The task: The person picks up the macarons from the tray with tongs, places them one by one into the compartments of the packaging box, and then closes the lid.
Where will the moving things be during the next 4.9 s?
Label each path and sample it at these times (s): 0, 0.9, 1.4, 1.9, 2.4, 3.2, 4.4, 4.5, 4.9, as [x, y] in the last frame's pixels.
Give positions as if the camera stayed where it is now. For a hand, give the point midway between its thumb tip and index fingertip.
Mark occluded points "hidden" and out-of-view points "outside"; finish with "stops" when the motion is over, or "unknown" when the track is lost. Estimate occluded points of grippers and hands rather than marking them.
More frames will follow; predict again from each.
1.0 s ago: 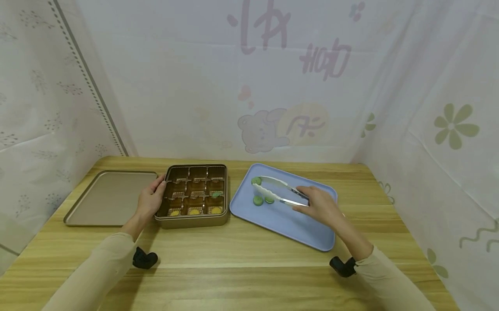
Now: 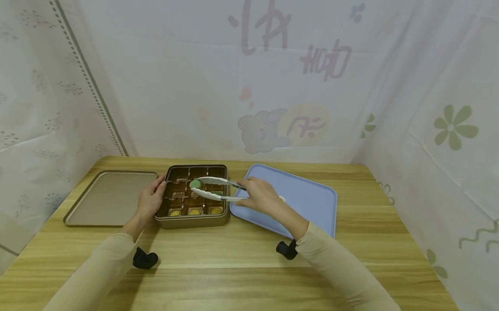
white-tipped metal tongs: [227, 191] [228, 191] [230, 191] [262, 195] [297, 207] [301, 212] [301, 207] [298, 204] [280, 194]
green macaron: [196, 184] [198, 195] stops
green macaron: [270, 199] [270, 199] [270, 199] [270, 199] [270, 199] [270, 198] [270, 192] [268, 188] [249, 179]
right hand: [229, 195] [225, 194] [231, 196] [262, 200] [297, 212] [302, 217] [301, 212] [298, 209] [280, 199]

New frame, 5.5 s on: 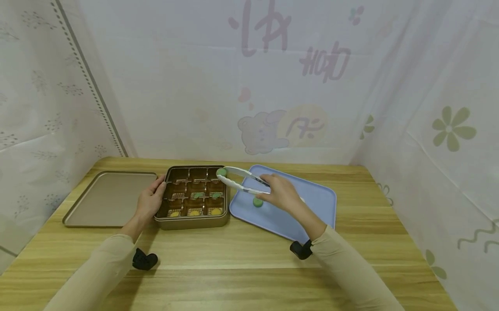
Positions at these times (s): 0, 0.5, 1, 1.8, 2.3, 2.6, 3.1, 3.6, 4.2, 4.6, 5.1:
white-tipped metal tongs: [252, 184] [246, 180] [244, 178] [245, 181] [256, 187] [272, 193] [289, 208] [290, 213] stops
right hand: [252, 188] [243, 187] [241, 184] [244, 188] [256, 193] [271, 199] [290, 212] [292, 218] stops

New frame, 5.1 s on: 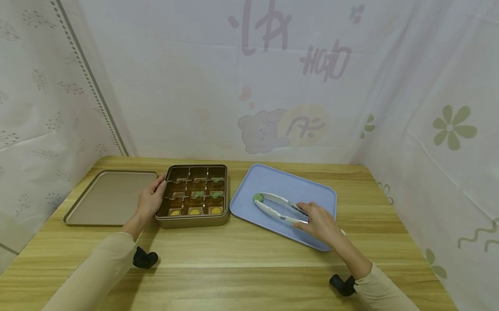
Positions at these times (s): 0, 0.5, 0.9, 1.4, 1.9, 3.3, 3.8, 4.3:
white-tipped metal tongs: [289, 212] [282, 201] [269, 193] [249, 185] [232, 182] [228, 181] [248, 181] [311, 182]
green macaron: [258, 198] [250, 186] [237, 178] [218, 173] [203, 172] hidden [200, 180] [200, 180]
right hand: [289, 216] [282, 206] [268, 198] [248, 190] [231, 186] [223, 187] [246, 189] [306, 187]

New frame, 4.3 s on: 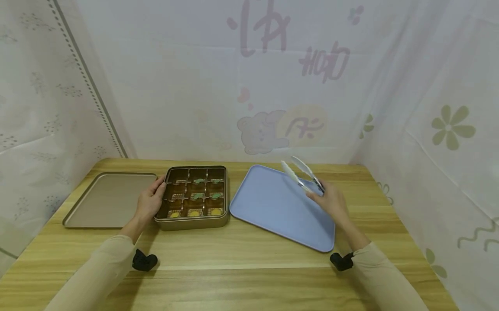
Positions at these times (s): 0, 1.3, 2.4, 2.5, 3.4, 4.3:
white-tipped metal tongs: [310, 183] [369, 207] [369, 212] stops
left hand: [155, 179] [155, 179] [155, 178] [152, 179] [73, 197] [64, 201]
right hand: [305, 188] [365, 214] [306, 190] [280, 197] [133, 244] [126, 225]

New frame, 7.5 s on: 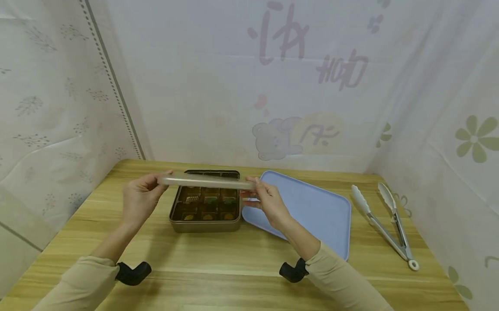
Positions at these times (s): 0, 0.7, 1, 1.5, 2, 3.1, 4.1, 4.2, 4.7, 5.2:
gold square box lid: [207, 181] [212, 189] [209, 190] stops
left hand: [164, 178] [168, 181] [170, 183] [170, 185] [169, 188] stops
right hand: [241, 181] [242, 184] [237, 186] [233, 187] stops

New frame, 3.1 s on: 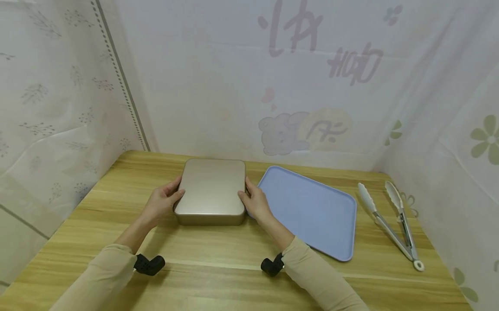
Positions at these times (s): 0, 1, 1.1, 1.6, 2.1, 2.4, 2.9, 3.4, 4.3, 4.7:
left hand: [175, 183] [174, 183] [174, 183] [174, 184] [174, 184] [174, 184] [174, 183] [177, 172] [182, 163] [182, 163]
right hand: [236, 184] [236, 184] [236, 183] [236, 183] [236, 184] [236, 184] [236, 184] [235, 174] [236, 167] [237, 167]

